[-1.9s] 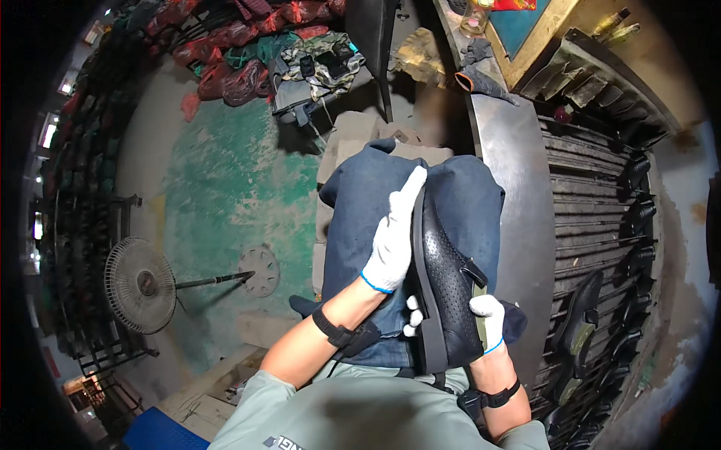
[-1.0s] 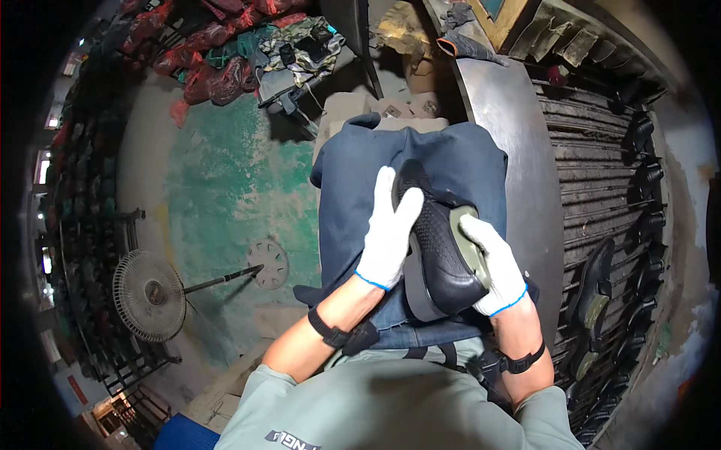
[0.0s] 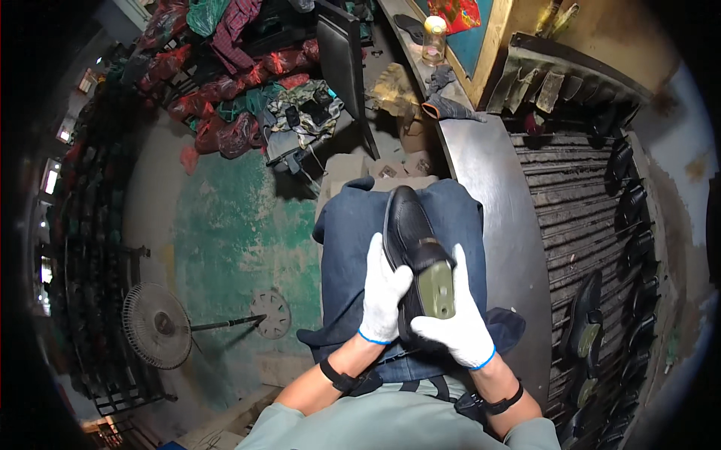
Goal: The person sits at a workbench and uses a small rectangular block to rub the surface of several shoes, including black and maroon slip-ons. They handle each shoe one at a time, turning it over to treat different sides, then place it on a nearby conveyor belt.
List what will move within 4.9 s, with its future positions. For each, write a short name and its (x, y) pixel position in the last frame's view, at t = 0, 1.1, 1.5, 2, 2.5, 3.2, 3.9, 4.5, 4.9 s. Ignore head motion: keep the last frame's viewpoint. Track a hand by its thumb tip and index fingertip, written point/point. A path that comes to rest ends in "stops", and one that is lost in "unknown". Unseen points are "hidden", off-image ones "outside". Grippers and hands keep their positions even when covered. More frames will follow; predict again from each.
black perforated loafer: (419, 261) (481, 255) (575, 251) (579, 258) stops
maroon loafer upper on a last: (534, 126) (534, 126) (534, 126) (534, 126) (537, 127) (541, 127) (504, 214) (431, 250) (430, 252)
black rubber sole: hidden hidden hidden hidden (520, 141) (402, 236) (404, 241) (384, 229) (382, 233)
left hand: (407, 269)/(383, 235) (378, 226)/(374, 201) (369, 237)/(371, 219) (354, 224)/(370, 246) (394, 206)/(409, 202) (378, 202)/(391, 198) (376, 180)/(402, 165) (369, 184)/(407, 156) (376, 187)/(410, 157)
right hand: (412, 327)/(459, 250) (479, 301)/(499, 254) (580, 264)/(595, 253) (553, 150)/(548, 146) (509, 175)/(506, 165) (529, 128)/(544, 131) (509, 251)/(495, 223) (425, 330)/(464, 259) (426, 329)/(464, 258)

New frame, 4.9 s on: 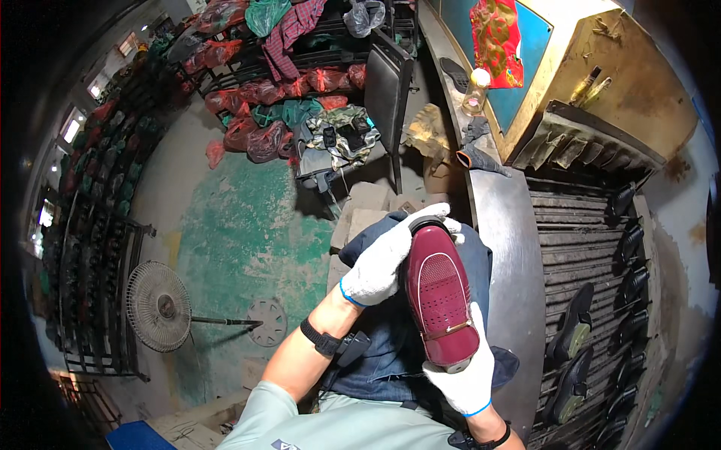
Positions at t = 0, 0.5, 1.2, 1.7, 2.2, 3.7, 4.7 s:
maroon loafer upper on a last: (442, 297) (436, 294) (426, 282) (399, 281) (420, 272) (434, 322) (414, 324)
black rubber sole: (407, 273) (403, 259) (395, 250) (459, 280) (473, 282) (458, 325) (442, 331)
left hand: (412, 231)/(444, 208) (434, 270)/(442, 213) (427, 258)/(412, 211) (362, 242)/(384, 233) (372, 259)/(399, 242) (426, 318)/(430, 307) (409, 355)/(407, 327)
right hand: (424, 367)/(472, 308) (421, 364)/(466, 304) (415, 350)/(459, 293) (456, 344)/(440, 317) (473, 301)/(489, 246) (470, 337)/(465, 315) (487, 282)/(446, 264)

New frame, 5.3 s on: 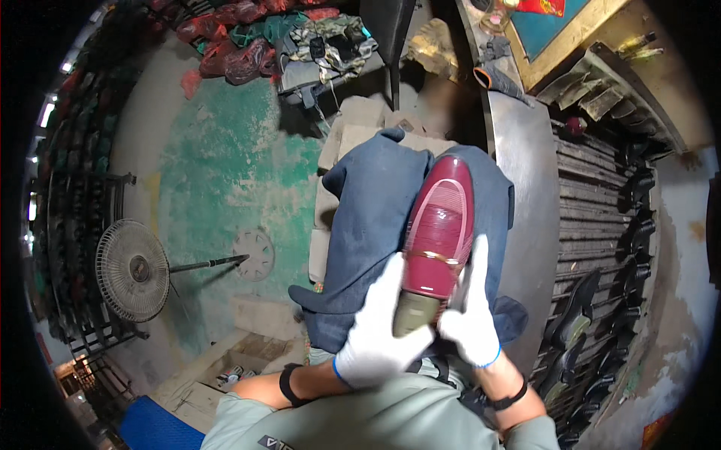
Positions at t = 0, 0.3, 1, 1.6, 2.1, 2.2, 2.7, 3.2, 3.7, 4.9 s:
maroon loafer upper on a last: (436, 242) (463, 264) (448, 283) (446, 254) (441, 222) (437, 230) (426, 235) (538, 217) (585, 221) (584, 248)
black rubber sole: (442, 277) (441, 266) (433, 308) (425, 257) (417, 194) (414, 196) (411, 234) hidden hidden hidden
left hand: (427, 332)/(407, 268) (419, 280)/(425, 229) (440, 214)/(433, 182) (426, 220)/(434, 200) (426, 236)/(433, 202) (443, 218)/(439, 168) (452, 195)/(447, 157) (409, 177)/(410, 153) (410, 177)/(415, 174) (434, 221)/(430, 200)
right hand: (437, 299)/(477, 234) (492, 300)/(447, 260) (477, 293)/(424, 280) (468, 278)/(447, 251) (423, 296)/(482, 224) (420, 302)/(479, 232) (415, 293)/(469, 238) (545, 242)/(549, 224) (582, 218)/(605, 216) (561, 132)/(586, 142)

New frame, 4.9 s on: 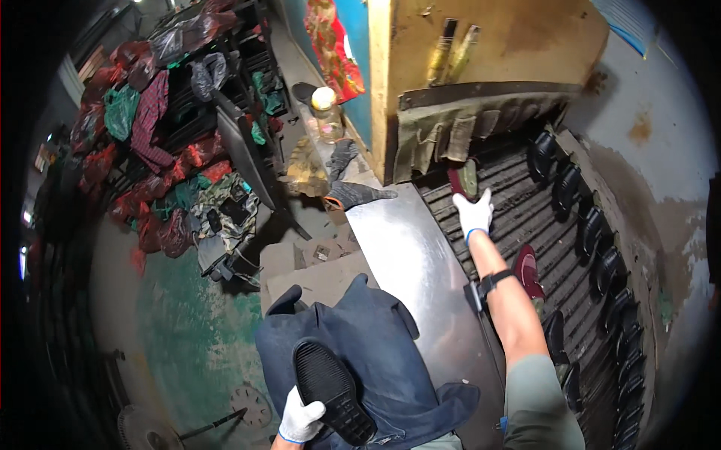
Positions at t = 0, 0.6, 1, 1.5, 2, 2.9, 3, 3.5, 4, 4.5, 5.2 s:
maroon loafer upper on a last: (463, 180) (491, 258) (419, 330) (402, 395) (415, 388) (367, 383) (356, 392) (342, 390) (331, 392) (327, 390) (324, 378)
black rubber sole: (332, 391) (331, 383) (325, 401) (319, 406) (323, 400) (308, 376) (301, 379) (298, 386) (302, 382) (307, 383) (303, 375)
left hand: (319, 399)/(326, 367) (298, 364)/(306, 311) (300, 383)/(307, 322) (279, 369)/(305, 329) (280, 359)/(308, 323) (266, 341)/(299, 307) (267, 345)/(301, 307) (273, 352)/(310, 303) (270, 349)/(308, 301) (317, 368)/(309, 303) (305, 344)/(294, 298)
right hand: (458, 199)/(491, 188) (507, 282)/(473, 263) (407, 381)/(444, 322) (462, 404)/(390, 407) (453, 404)/(385, 404) (384, 432)/(408, 370) (376, 434)/(398, 375) (366, 435)/(385, 374) (363, 433)/(380, 371) (357, 425)/(372, 368) (353, 418)/(367, 359)

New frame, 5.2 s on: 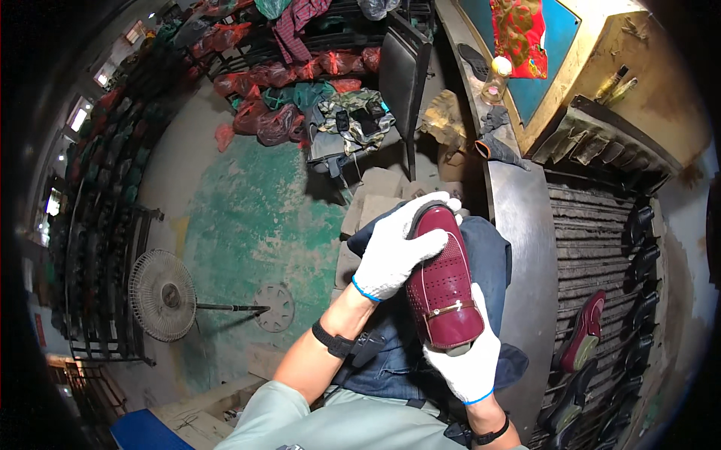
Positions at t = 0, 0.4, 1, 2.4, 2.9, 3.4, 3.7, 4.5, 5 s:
maroon loafer upper on a last: (443, 281) (471, 277) (488, 289) (399, 285) (396, 313) (386, 286) (415, 283) (461, 293) (434, 317)
black rubber sole: (410, 276) (438, 244) (447, 253) (421, 260) (423, 282) (489, 300) (482, 291) (489, 297) (460, 316)
left hand: (447, 238)/(445, 197) (444, 266)/(450, 215) (457, 270)/(463, 222) (388, 246)/(398, 214) (349, 243)/(369, 229) (427, 298)/(425, 275) (343, 258)/(402, 240) (450, 279)/(457, 260) (430, 315)/(408, 292)
right hand: (426, 343)/(472, 288) (455, 334)/(487, 279) (478, 345)/(491, 296) (402, 358)/(434, 293) (452, 344)/(440, 307) (521, 333)/(538, 259) (494, 300)/(496, 253) (504, 292)/(482, 265) (474, 343)/(478, 309)

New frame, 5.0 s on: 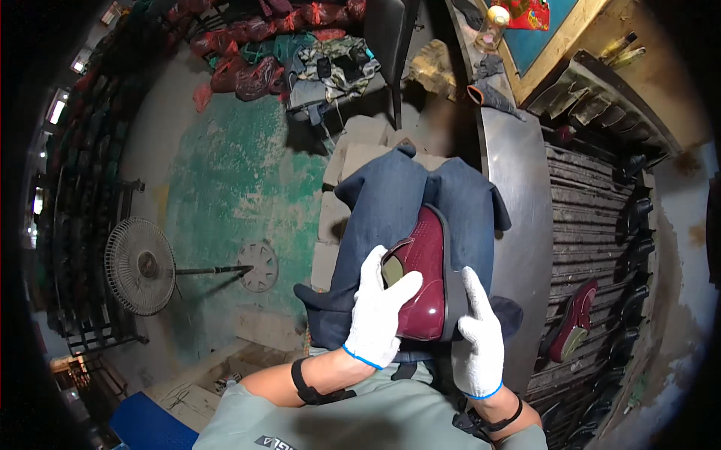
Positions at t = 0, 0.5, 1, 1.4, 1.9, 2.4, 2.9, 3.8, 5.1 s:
maroon loafer upper on a last: (419, 276) (421, 278) (414, 276) (408, 283) (411, 273) (470, 267) (459, 279) (452, 256) (596, 235)
black rubber sole: (449, 276) (452, 278) (441, 277) (434, 285) (436, 289) (445, 264) (438, 305) (428, 251) hidden
left hand: (415, 274)/(390, 246) (422, 287)/(430, 275) (415, 297)/(418, 271) (397, 321)/(403, 283) (412, 311)/(400, 274) (422, 273)/(423, 219) (437, 217)/(443, 192) (435, 264)/(427, 237) (443, 225)/(447, 224)
right hand: (464, 309)/(469, 269) (463, 303)/(456, 275) (468, 289)/(460, 262) (489, 228)/(446, 203) (447, 242)/(457, 215) (504, 288)/(452, 255) (484, 281)/(443, 267) (467, 253)/(448, 244) (563, 157)/(595, 151)

